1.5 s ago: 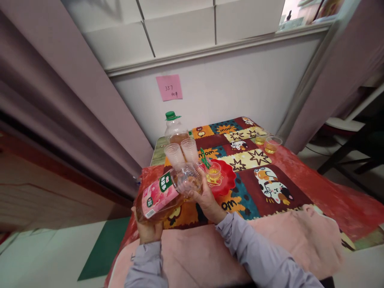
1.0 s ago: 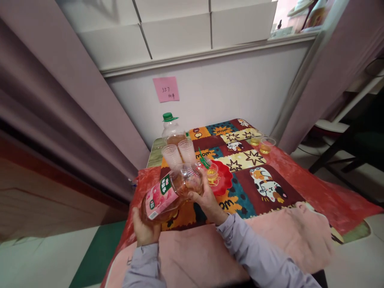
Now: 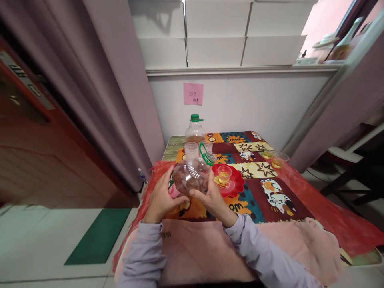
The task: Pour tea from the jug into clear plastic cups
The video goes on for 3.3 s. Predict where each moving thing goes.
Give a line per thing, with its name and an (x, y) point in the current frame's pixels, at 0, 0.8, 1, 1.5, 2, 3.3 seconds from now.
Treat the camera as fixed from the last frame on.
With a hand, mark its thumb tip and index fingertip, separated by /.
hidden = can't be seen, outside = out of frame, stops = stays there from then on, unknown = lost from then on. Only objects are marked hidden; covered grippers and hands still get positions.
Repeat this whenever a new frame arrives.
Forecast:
clear plastic cup: (224, 175) (224, 174) (224, 174) (232, 163) (291, 167) (287, 169)
left hand: (190, 196)/(172, 165) (185, 195)/(168, 169) (187, 195)/(171, 168) (185, 192)/(169, 167) (185, 192)/(170, 166) (181, 191)/(168, 167)
right hand: (188, 191)/(200, 163) (224, 175)/(228, 162) (219, 177)/(225, 166) (230, 164)/(235, 159) (286, 164)/(296, 161) (281, 165)/(292, 166)

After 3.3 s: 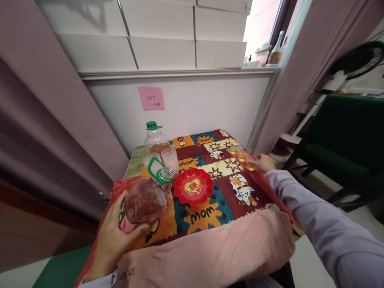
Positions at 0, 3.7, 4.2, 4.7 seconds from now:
clear tea jug with pink label and green handle: (146, 200) hidden (134, 211) (138, 213)
clear plastic cup: (251, 163) (249, 158) (246, 155) (244, 158)
right hand: (246, 161)/(255, 160) (246, 162)/(250, 156) (244, 160)/(248, 153) (240, 158)/(249, 151)

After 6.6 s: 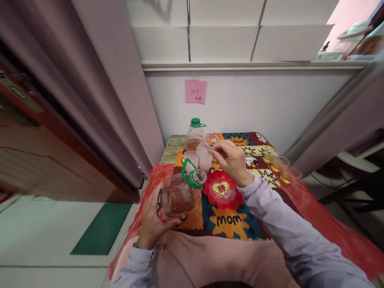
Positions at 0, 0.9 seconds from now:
clear plastic cup: (207, 146) (224, 184)
right hand: (210, 150)/(210, 152) (231, 184)/(232, 176)

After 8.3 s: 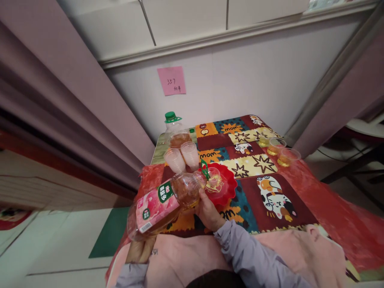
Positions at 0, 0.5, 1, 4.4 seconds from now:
right hand: (199, 187)/(187, 179) (200, 187)/(190, 177) (200, 187)/(189, 179) (197, 192)/(194, 177)

